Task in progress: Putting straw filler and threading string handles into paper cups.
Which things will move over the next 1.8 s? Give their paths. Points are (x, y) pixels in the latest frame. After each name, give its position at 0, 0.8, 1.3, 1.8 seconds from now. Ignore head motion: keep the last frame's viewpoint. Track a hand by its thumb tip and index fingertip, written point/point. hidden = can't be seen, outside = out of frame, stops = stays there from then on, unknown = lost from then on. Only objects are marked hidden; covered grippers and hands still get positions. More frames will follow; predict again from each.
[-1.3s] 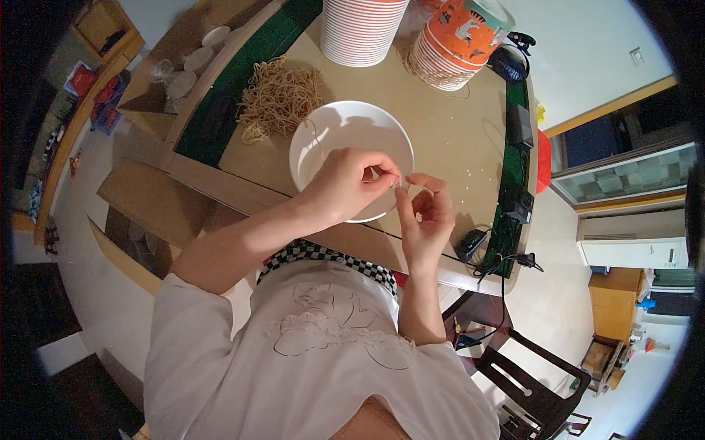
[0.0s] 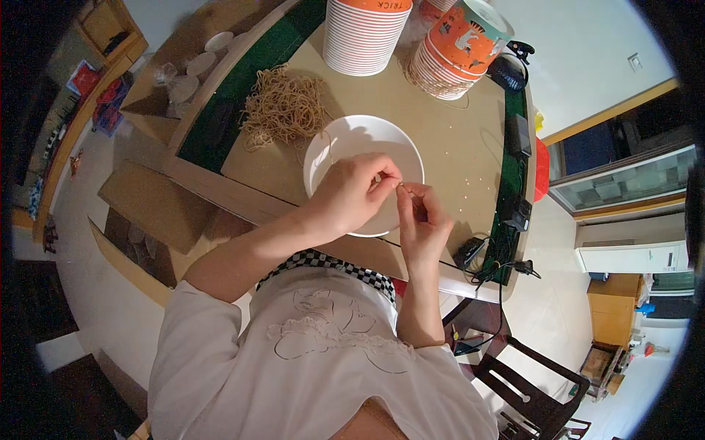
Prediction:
short twine string handle: (393, 185) (400, 180) (409, 188) (426, 193)
small clear plastic clip: (402, 186) (407, 181) (412, 188) (422, 206)
left hand: (392, 182)/(391, 179) (400, 182)/(405, 171) (402, 185)/(402, 182) (418, 175)/(419, 176)
right hand: (400, 193)/(403, 191) (410, 187)/(410, 186) (414, 193)/(416, 191) (419, 213)/(422, 206)

